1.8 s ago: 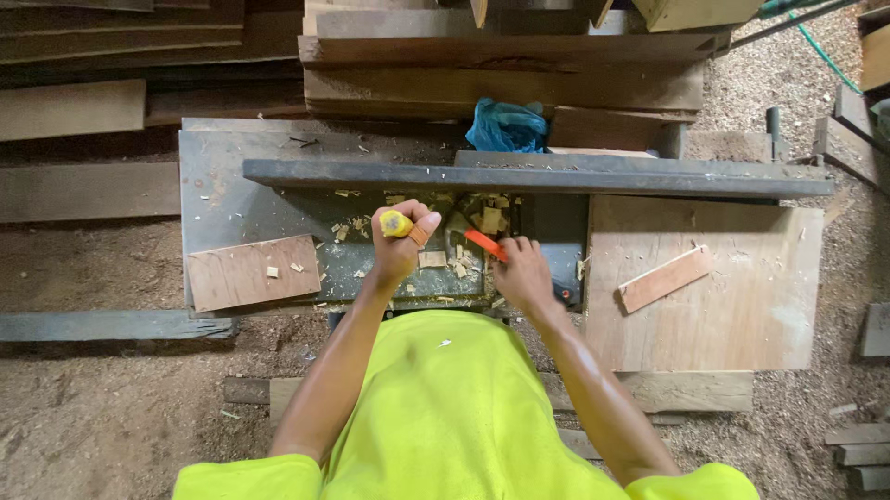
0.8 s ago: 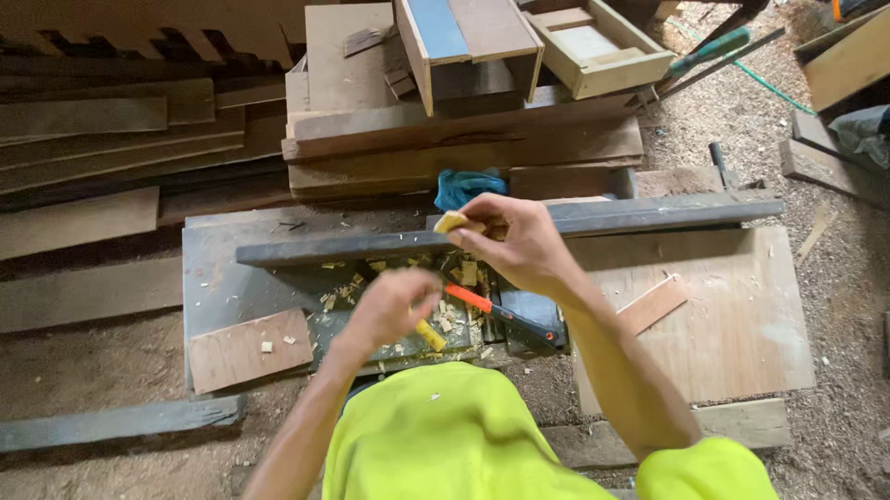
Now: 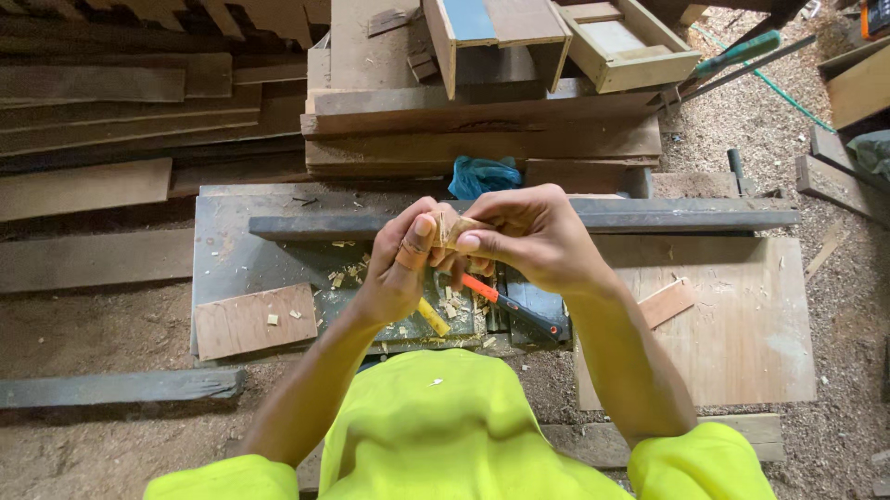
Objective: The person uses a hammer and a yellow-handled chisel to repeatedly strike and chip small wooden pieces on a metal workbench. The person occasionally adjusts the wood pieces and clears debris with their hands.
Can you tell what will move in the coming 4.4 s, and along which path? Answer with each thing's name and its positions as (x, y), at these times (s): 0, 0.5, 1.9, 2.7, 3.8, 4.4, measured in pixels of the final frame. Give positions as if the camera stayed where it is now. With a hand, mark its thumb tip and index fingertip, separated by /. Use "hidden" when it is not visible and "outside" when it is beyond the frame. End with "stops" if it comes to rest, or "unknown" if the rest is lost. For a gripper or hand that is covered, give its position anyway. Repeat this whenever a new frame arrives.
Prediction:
yellow-handled chisel: (424, 308) (424, 308) (449, 296) (444, 319) (449, 319) (448, 313)
small square wood piece: (452, 229) (456, 219) (404, 251) (408, 277) stops
left hand: (420, 221)/(445, 245) (421, 230)/(427, 250) (398, 281)/(387, 262) (407, 287)/(406, 274) stops
right hand: (468, 239)/(459, 239) (469, 220)/(448, 221) (459, 330)/(470, 316) (448, 341)/(457, 326) (451, 343)/(460, 330) (449, 335)/(457, 326)

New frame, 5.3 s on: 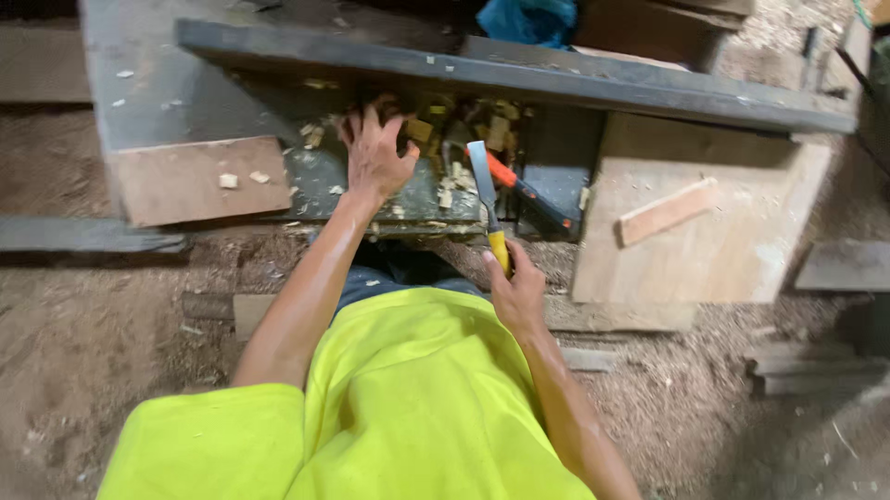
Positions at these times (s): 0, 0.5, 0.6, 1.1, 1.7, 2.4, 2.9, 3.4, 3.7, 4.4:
yellow-handled chisel: (492, 221) (518, 224) (522, 225) (454, 228) (448, 212) (465, 218) (458, 226) (461, 219) (452, 223) (454, 226)
small square wood piece: (496, 132) (499, 123) (499, 121) (414, 164) (406, 172) (408, 165) (410, 162) (407, 161) (405, 163) (410, 168)
left hand: (416, 142)/(413, 117) (490, 145)/(493, 120) (490, 140)/(489, 103) (420, 189)/(418, 150) (420, 189)/(415, 150) (424, 185)/(413, 127) (425, 187)/(416, 126) (421, 187)/(412, 130) (417, 180)/(408, 131) (414, 178)/(411, 130)
right hand: (487, 253)/(497, 241) (507, 259)/(510, 248) (508, 259)/(510, 247) (459, 260)/(465, 219) (457, 244)/(460, 203) (479, 235)/(472, 220) (469, 241)/(466, 228) (467, 234)/(463, 224) (459, 235)/(458, 225) (455, 233)/(456, 225)

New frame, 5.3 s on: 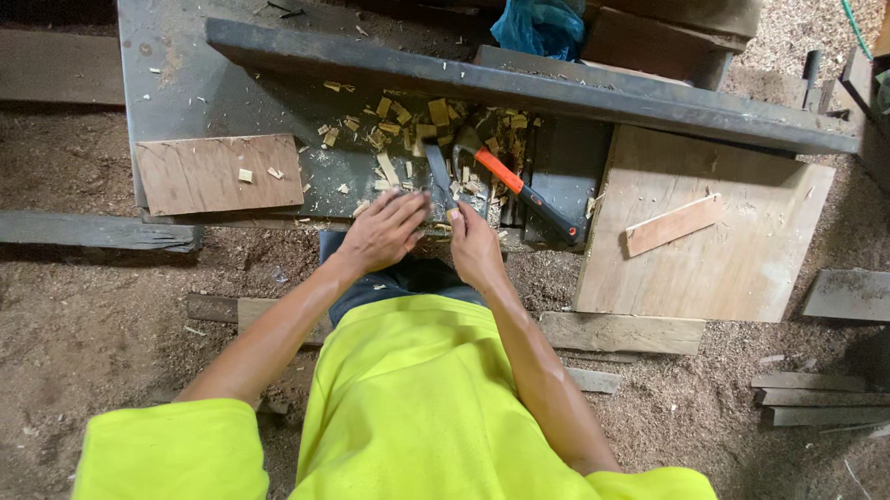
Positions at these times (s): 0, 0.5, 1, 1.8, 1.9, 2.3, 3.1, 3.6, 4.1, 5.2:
yellow-handled chisel: (449, 200) (450, 181) (448, 172) (450, 168) (452, 180) (455, 178) (445, 170) (450, 160) (449, 160) (450, 177)
left hand: (421, 233)/(426, 201) (419, 148)/(404, 129) (417, 140)/(408, 132) stops
right hand: (454, 211)/(454, 205) (453, 194)/(454, 191) (452, 186)/(453, 183) (454, 181)/(452, 185) (452, 180)/(451, 184) (451, 180)/(451, 187) (446, 177)/(446, 200) (448, 173)/(445, 202) (451, 171)/(449, 200) (451, 181)/(450, 215)

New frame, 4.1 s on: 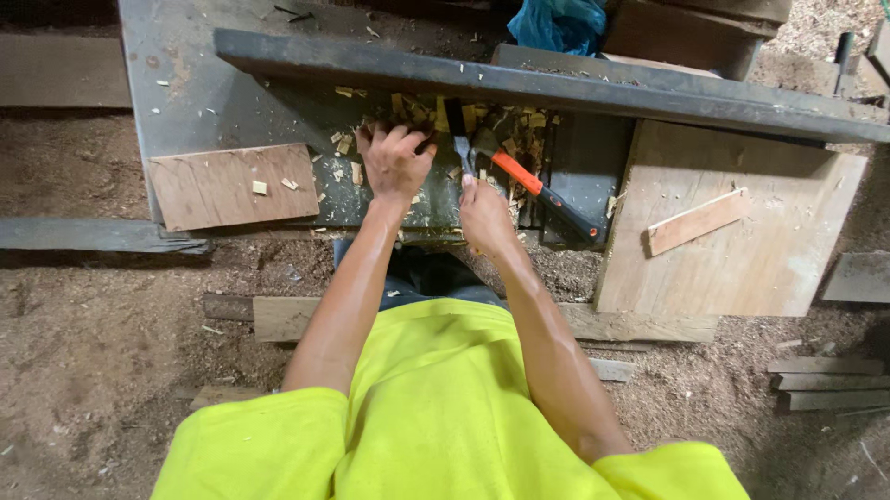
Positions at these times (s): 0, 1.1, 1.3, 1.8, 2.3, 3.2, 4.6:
yellow-handled chisel: (466, 167) (467, 185) (465, 171) (461, 193) (469, 200) (470, 172) (491, 243)
small square wood piece: (445, 110) (445, 110) (445, 110) (445, 110) (445, 110) (445, 110) (442, 194)
left hand: (432, 141)/(423, 136) (434, 145)/(424, 139) (434, 145)/(425, 138) (435, 143)/(426, 140) (431, 147)/(423, 144) (435, 150)/(426, 143) (431, 208)/(422, 186)
right hand: (468, 179)/(466, 207) (469, 189)/(468, 223) (464, 180)/(463, 209) (466, 201)/(464, 230) (468, 201)/(465, 230) (471, 179)/(473, 204) (496, 272)/(501, 264)

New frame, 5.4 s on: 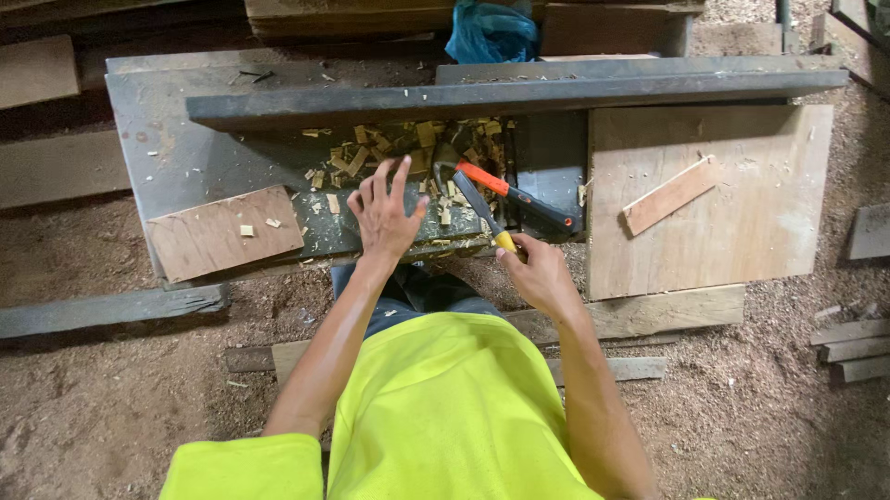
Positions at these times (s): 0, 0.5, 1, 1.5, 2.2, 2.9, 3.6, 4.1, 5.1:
yellow-handled chisel: (495, 228) (495, 228) (477, 245) (430, 217) (435, 216) (440, 204) (439, 207) (443, 193) (453, 187)
claw hammer with orange and black handle: (491, 182) (491, 182) (491, 182) (491, 182) (497, 179) (518, 182) (575, 214) (528, 220) (520, 234)
left hand: (423, 200)/(406, 167) (409, 192)/(406, 187) (442, 242)/(448, 211) (462, 221)/(442, 227) (462, 196)/(438, 214) (457, 178)/(445, 206) (458, 186)/(451, 201) (455, 179)/(449, 195) (467, 176)/(465, 187)
right hand: (501, 253)/(508, 240) (498, 250)/(507, 237) (494, 270)/(499, 247) (524, 187)/(529, 177) (515, 202)/(525, 182) (520, 218)/(510, 223) (560, 238)/(562, 235) (550, 244)/(544, 232) (544, 256)/(545, 247)

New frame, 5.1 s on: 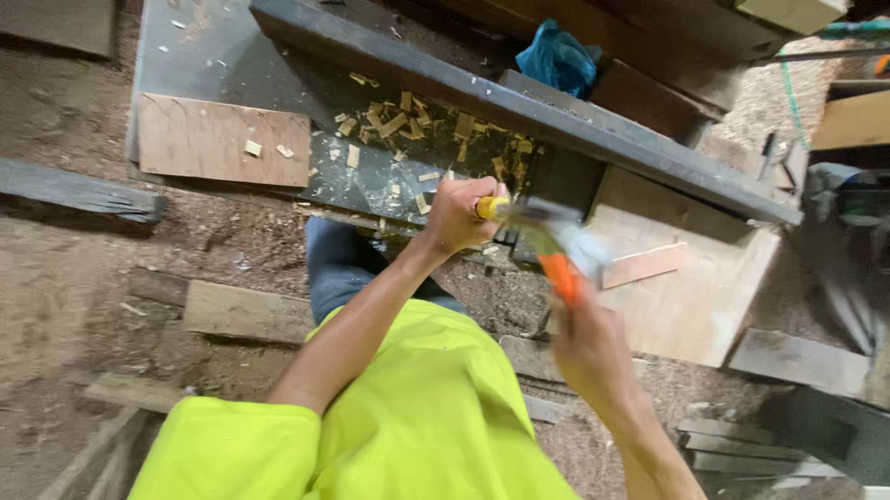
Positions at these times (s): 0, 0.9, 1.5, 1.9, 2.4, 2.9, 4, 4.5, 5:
claw hammer with orange and black handle: (562, 278) (574, 270) (658, 307) (611, 262) (582, 236) (757, 305) (563, 278) (693, 335) (614, 268)
right hand: (569, 304)/(569, 296) (566, 286)/(575, 283) (619, 306)/(609, 292) (608, 287)/(613, 294) (577, 269)/(586, 274) (641, 279)/(642, 261) (564, 302)/(572, 292) (627, 311)/(622, 307) (619, 300)/(620, 298)

